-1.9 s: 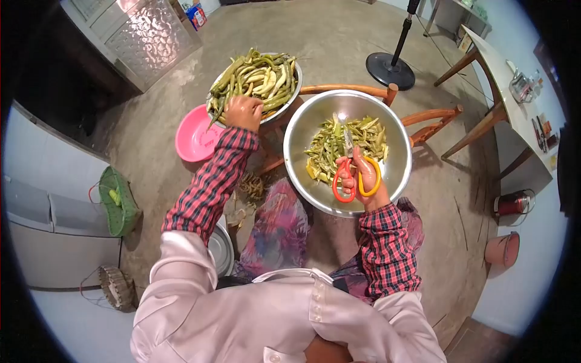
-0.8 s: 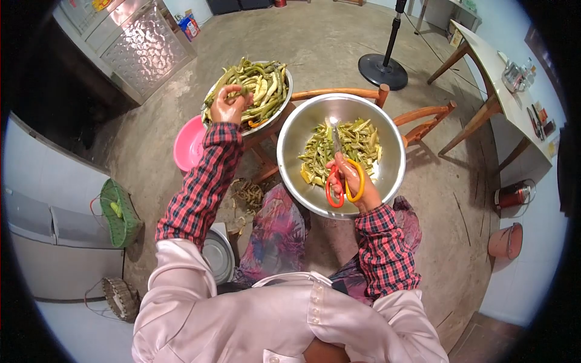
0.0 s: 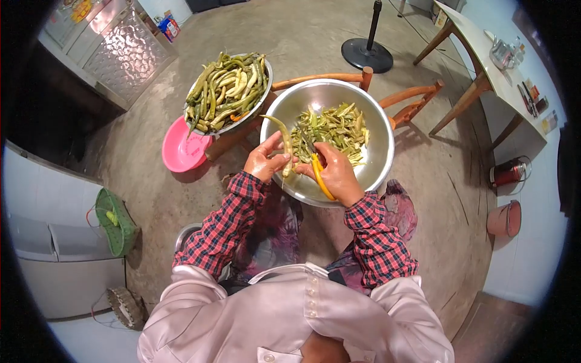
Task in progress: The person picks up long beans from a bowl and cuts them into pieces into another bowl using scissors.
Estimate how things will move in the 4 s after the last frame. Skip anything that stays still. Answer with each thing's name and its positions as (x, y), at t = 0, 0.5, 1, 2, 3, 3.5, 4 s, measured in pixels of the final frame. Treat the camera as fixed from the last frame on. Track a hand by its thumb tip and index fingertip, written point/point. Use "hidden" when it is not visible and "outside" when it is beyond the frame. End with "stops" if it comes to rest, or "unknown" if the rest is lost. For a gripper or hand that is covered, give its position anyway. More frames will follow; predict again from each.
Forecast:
pale yellow-green long bean: (287, 141) (296, 149) (293, 151) (293, 155) (286, 146) (284, 133) (296, 133)
left hand: (286, 156)/(280, 131) (290, 166)/(287, 139) (290, 168)/(287, 141) (280, 174)/(291, 147) (282, 154)/(285, 146) (279, 143)/(282, 135) (296, 149)/(291, 135)
right hand: (297, 171)/(315, 151) (298, 174)/(315, 152) (299, 173)/(315, 159) (302, 166)/(318, 165) (304, 167)/(313, 163) (306, 159)/(319, 157) (298, 169)/(318, 154)

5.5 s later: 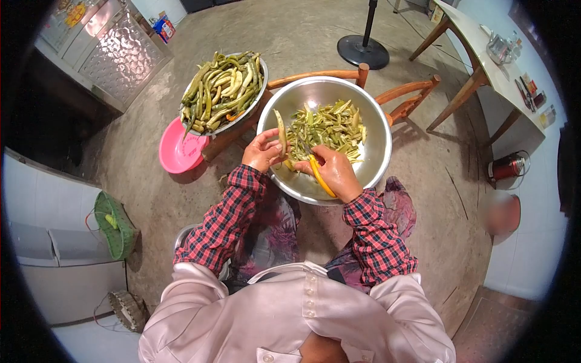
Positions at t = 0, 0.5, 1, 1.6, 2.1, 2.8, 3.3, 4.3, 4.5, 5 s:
scissors with red and yellow handles: (312, 160) (309, 161) (309, 159) (313, 156) (320, 150) (313, 155) (317, 153) (310, 156) (306, 157) (304, 159)
pale yellow-green long bean: (282, 133) (284, 133) (285, 134) (294, 142) (291, 143) (282, 139) (281, 134) (277, 127) stops
left hand: (281, 145)/(279, 132) (284, 145)/(281, 133) (285, 144)/(284, 134) (292, 152)/(295, 142) (287, 150)/(289, 140) (281, 148)/(280, 134) (279, 145)/(278, 136) (284, 141)/(282, 136) (285, 141)/(281, 138) (288, 142)/(284, 141)
right hand: (297, 167)/(317, 160) (294, 170)/(312, 163) (298, 166)/(311, 162) (302, 157)/(308, 164) (308, 149)/(313, 159) (302, 159)/(307, 165) (305, 156)/(313, 165) (296, 167)/(312, 150) (291, 173)/(310, 146) (291, 174)/(309, 145)

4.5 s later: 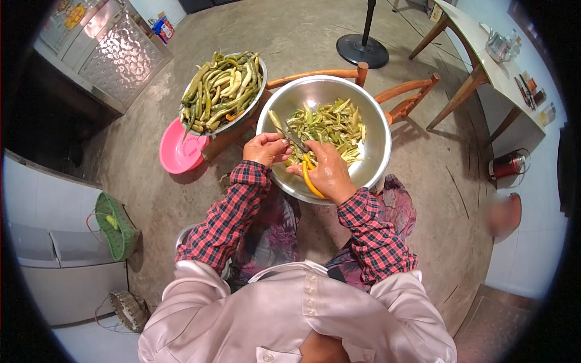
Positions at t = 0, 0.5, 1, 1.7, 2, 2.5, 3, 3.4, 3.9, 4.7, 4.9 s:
pale yellow-green long bean: (277, 123) (280, 124) (279, 127) (284, 126) (284, 126) (286, 127) (287, 130) (291, 135) (283, 125) (277, 119) (275, 118)
left hand: (284, 141)/(281, 137) (287, 142)/(284, 141) (289, 143)/(286, 142) (292, 148)/(287, 146) (292, 148)/(289, 147) (295, 149)/(291, 146) (294, 149)/(289, 148) (292, 153)/(289, 152) (284, 145)/(284, 142) (279, 135)/(276, 135) (277, 133)/(274, 134)
right hand: (291, 172)/(310, 146) (291, 173)/(308, 144) (290, 174)/(306, 148) (292, 172)/(309, 148) (290, 171)/(310, 144) (291, 168)/(310, 148) (292, 168)/(310, 154) (297, 163)/(313, 156) (300, 161)/(315, 160) (292, 170)/(311, 161) (291, 173)/(311, 161)

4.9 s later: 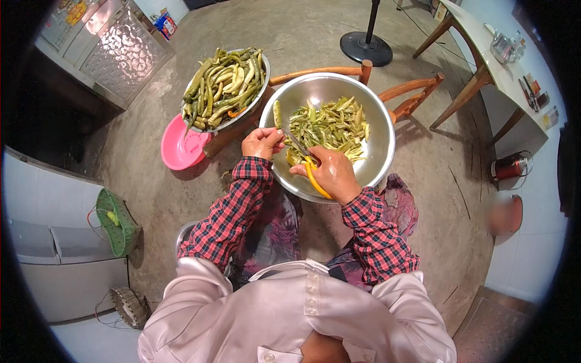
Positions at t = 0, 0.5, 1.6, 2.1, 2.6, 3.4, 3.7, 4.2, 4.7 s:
scissors with red and yellow handles: (308, 160) (308, 160) (310, 159) (309, 159) (309, 159) (315, 154) (319, 151) (334, 150) (326, 153)
pale yellow-green long bean: (277, 115) (279, 114) (281, 119) (279, 116) (280, 119) (285, 123) (285, 127) (275, 129) (272, 115)
left hand: (280, 130)/(276, 131) (280, 130)/(278, 131) (282, 131)/(279, 132) (279, 131)/(277, 130) (282, 133)/(279, 131) (283, 136)/(284, 135) (281, 141)/(285, 139) (271, 145)/(272, 144) (268, 133)/(269, 133)
right hand: (293, 172)/(313, 159) (294, 171)/(314, 159) (295, 170)/(317, 160) (295, 170)/(315, 159) (296, 169)/(316, 161) (302, 160)/(321, 160) (304, 156)/(327, 160) (318, 147)/(339, 152) (310, 158)/(333, 155)

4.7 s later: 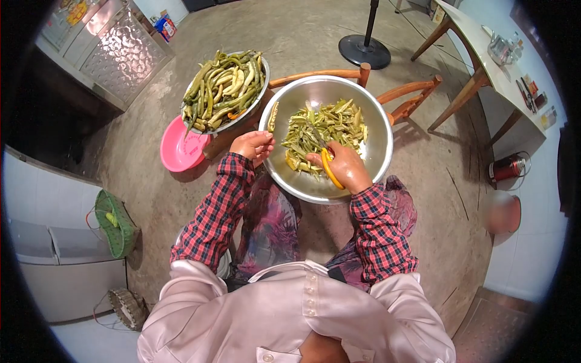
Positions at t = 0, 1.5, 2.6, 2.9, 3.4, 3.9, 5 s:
scissors with red and yellow handles: (325, 154) (315, 155) stops
pale yellow-green long bean: (272, 117) (290, 115) (287, 113) (286, 113) (283, 110) (285, 114) (286, 115)
left hand: (268, 134)/(269, 134) (281, 132)/(283, 134) stops
right hand: (309, 159)/(332, 156) (304, 166)/(314, 158) (301, 170)/(317, 157) (300, 169)/(319, 162) (301, 168)/(319, 160) stops

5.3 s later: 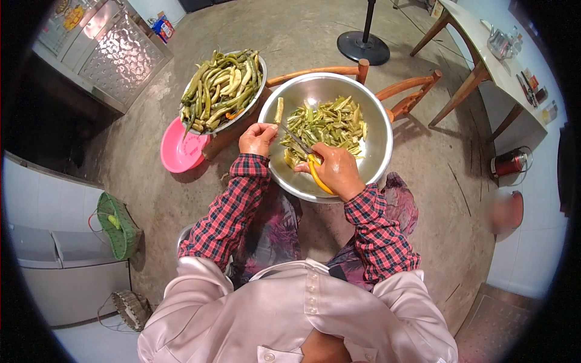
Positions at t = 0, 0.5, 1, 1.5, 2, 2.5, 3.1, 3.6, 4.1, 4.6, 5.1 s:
scissors with red and yellow handles: (310, 156) (309, 156) (311, 155) (312, 155) (323, 151) (335, 149) (336, 145) (334, 141) (332, 140) (327, 141) (317, 152)
pale yellow-green long bean: (280, 111) (283, 110) (277, 111) (280, 116) (277, 119) (235, 128) hidden hidden hidden hidden hidden
green long bean: hidden hidden hidden hidden hidden hidden hidden (188, 94) (191, 74) (222, 77) (297, 125)
left hand: (275, 126)/(274, 128) (279, 128)/(278, 129) (275, 127)/(274, 128) (280, 128)/(279, 130) (272, 129)/(272, 132) (231, 141)/(232, 143) (200, 164)/(190, 159) (209, 109)/(201, 108) (197, 91)/(191, 90) (227, 96)/(219, 80) (296, 153)/(290, 122)
right hand: (297, 170)/(316, 154) (296, 170)/(316, 155) (298, 169)/(318, 152) (300, 166)/(319, 153) (306, 156)/(329, 158) (320, 154)/(343, 152) (325, 151)/(343, 143) (323, 148)/(340, 139) (321, 148)/(336, 137) (316, 150)/(332, 139) (300, 162)/(319, 137)

